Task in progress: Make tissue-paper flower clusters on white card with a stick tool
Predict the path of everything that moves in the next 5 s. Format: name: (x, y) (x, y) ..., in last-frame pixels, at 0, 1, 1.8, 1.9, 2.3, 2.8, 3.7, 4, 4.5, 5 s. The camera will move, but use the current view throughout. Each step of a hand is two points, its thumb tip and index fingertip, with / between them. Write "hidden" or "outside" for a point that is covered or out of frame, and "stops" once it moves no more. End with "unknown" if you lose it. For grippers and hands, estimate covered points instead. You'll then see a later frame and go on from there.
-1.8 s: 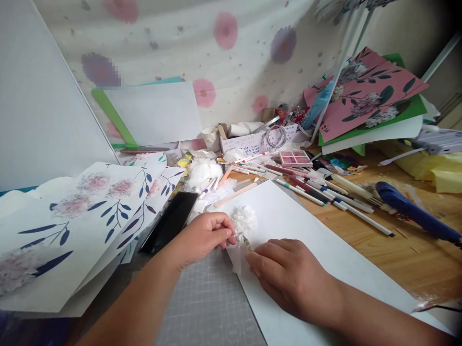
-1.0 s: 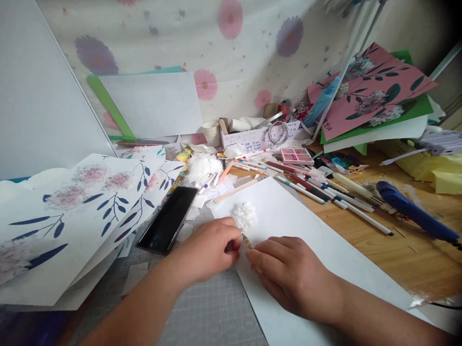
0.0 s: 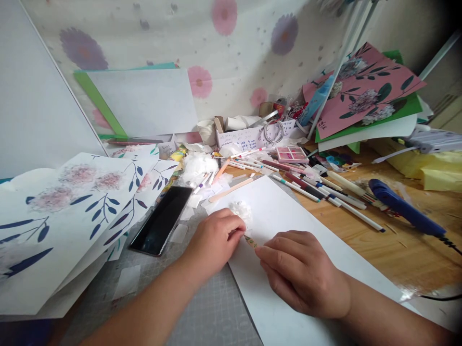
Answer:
flat wooden stick tool: (254, 245) (250, 247) (249, 245) (249, 245) (249, 245) (252, 245) (261, 238) (256, 239) (258, 241) (264, 231)
small white tissue square: hidden hidden hidden hidden (189, 211) (216, 220) (247, 234) (244, 235) (241, 237) (245, 231)
left hand: (238, 231)/(244, 237) (230, 233)/(240, 239) (188, 211)/(191, 209) (191, 214)/(194, 208) (179, 213)/(192, 216) (210, 214)/(211, 217) (241, 225)/(243, 229) (237, 231)/(243, 233) (233, 236)/(238, 240) (236, 234)/(243, 235)
right hand: (267, 264)/(257, 261) (261, 267)/(252, 267) (262, 260)/(251, 260) (262, 259)/(251, 258) (263, 259)/(254, 260) (260, 261)/(253, 260) (276, 248)/(263, 246) (272, 251)/(263, 258) (275, 254)/(261, 251) (278, 240)/(267, 235)

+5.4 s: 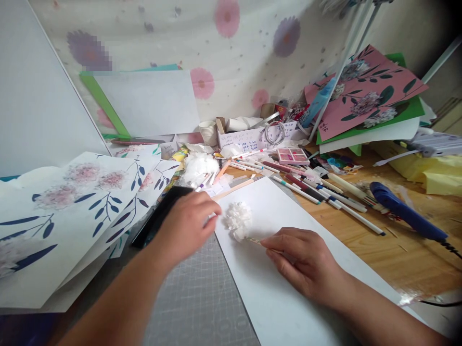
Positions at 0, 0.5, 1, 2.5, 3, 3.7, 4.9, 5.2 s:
flat wooden stick tool: (259, 241) (259, 244) (258, 244) (274, 225) (276, 232) (264, 233) (272, 231) (270, 226)
small white tissue square: hidden (189, 224) (230, 225) (249, 229) (243, 234) (248, 235) (241, 239) (247, 238)
left hand: (212, 214)/(219, 217) (181, 230)/(189, 226) (227, 223)/(224, 228) (241, 226)/(245, 230) (239, 232)/(245, 232) (239, 236)/(245, 242) (232, 239)/(236, 245) (242, 244)/(242, 239)
right hand: (275, 251)/(261, 249) (274, 254)/(261, 252) (272, 256)/(260, 255) (288, 230)/(279, 232) (288, 235)/(281, 240) (275, 239)/(265, 240) (284, 230)/(276, 234) (281, 230)/(272, 230)

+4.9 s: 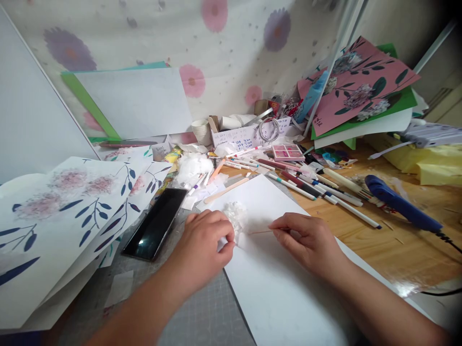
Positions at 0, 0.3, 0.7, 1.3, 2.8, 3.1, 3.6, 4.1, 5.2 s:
flat wooden stick tool: (267, 231) (264, 226) (262, 232) (262, 229) (254, 234) (251, 232) (242, 216) (246, 213) (248, 206)
left hand: (226, 241)/(231, 247) (238, 245)/(237, 240) (229, 243)/(234, 245) (226, 240)/(229, 245) (231, 228)/(233, 234) (225, 226)/(230, 232) (225, 232)/(233, 236) (225, 231)/(239, 227) (201, 215)/(201, 207)
right hand: (279, 229)/(271, 234) (275, 229)/(266, 230) (276, 233)/(266, 235) (273, 231)/(264, 234) (267, 238)/(258, 244) (263, 234)/(257, 244) (240, 213)/(242, 222) (243, 211)/(248, 223) (243, 201)/(252, 213)

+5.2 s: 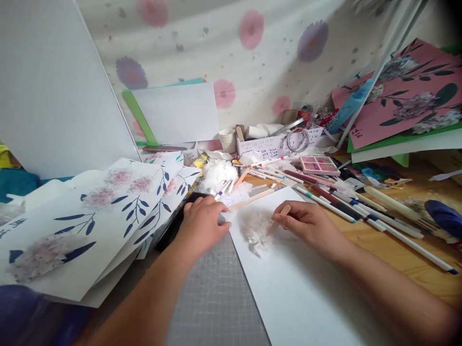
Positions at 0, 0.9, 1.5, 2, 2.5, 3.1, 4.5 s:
flat wooden stick tool: (278, 220) (279, 220) (277, 226) (271, 229) (283, 218) (291, 199) (243, 194)
small white tissue square: (227, 216) (261, 246) (261, 247) (260, 248) (262, 247) (259, 249) (258, 249)
left hand: (225, 221)/(226, 213) (254, 238)/(256, 245) (256, 242)/(257, 248) (253, 242)/(256, 246) (255, 246)/(260, 244) (256, 249)/(259, 241) (223, 208)/(225, 195)
right hand: (273, 214)/(281, 228) (275, 214)/(278, 226) (273, 222)/(279, 236) (270, 226)/(271, 237) (282, 208)/(294, 222) (284, 186)/(281, 199) (238, 204)/(240, 208)

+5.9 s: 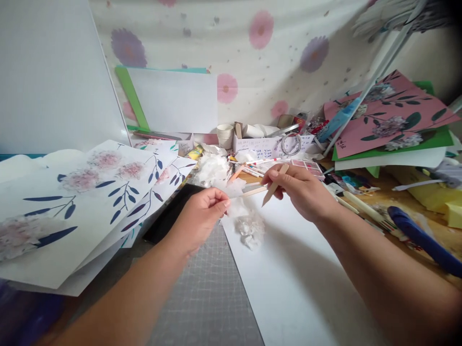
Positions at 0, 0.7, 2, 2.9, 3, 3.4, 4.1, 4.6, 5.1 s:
flat wooden stick tool: (275, 184) (265, 223) (270, 220) (267, 219) (266, 220) (270, 217) (270, 221) (267, 225) (270, 219)
small white tissue square: (237, 205) (252, 236) (254, 241) stops
left hand: (229, 202)/(229, 206) (248, 228)/(248, 234) (240, 238)/(248, 245) (242, 245)/(247, 255) (240, 245)/(246, 253) (238, 242)/(250, 243) (236, 240)/(250, 240) (238, 239)/(249, 241) (241, 247)/(254, 250)
right hand: (269, 172)/(266, 187) (258, 221)/(263, 231) (266, 216)/(268, 226) (264, 212)/(267, 224) (263, 215)/(264, 225) (267, 212)/(270, 223) (266, 216)/(270, 228) (260, 222)/(264, 234) (266, 214)/(270, 225)

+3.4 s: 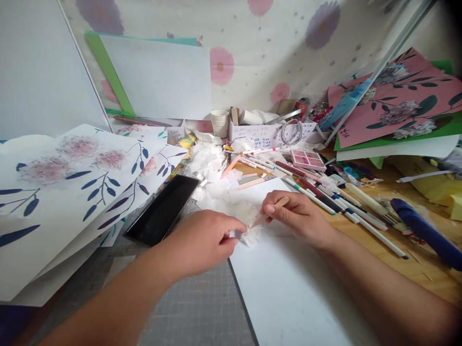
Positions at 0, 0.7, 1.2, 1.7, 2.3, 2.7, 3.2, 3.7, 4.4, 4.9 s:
flat wooden stick tool: (269, 212) (268, 217) (265, 220) (269, 214) (267, 214) (264, 221) stops
left hand: (232, 239)/(246, 239) (230, 236)/(245, 236) (233, 236)/(244, 237) (236, 244)/(249, 247) (231, 236)/(230, 246) (234, 235)/(235, 245) (234, 236)/(242, 238) (232, 240)/(228, 253) (233, 235)/(247, 232) (235, 231)/(247, 231)
right hand: (265, 207)/(268, 219) (264, 212)/(268, 225) (256, 218)/(261, 230) (263, 210)/(268, 221) (261, 208)/(263, 219) (256, 219)/(265, 233) (260, 212)/(264, 223) (258, 213)/(259, 223) (259, 217)/(261, 228) (260, 216)/(261, 226)

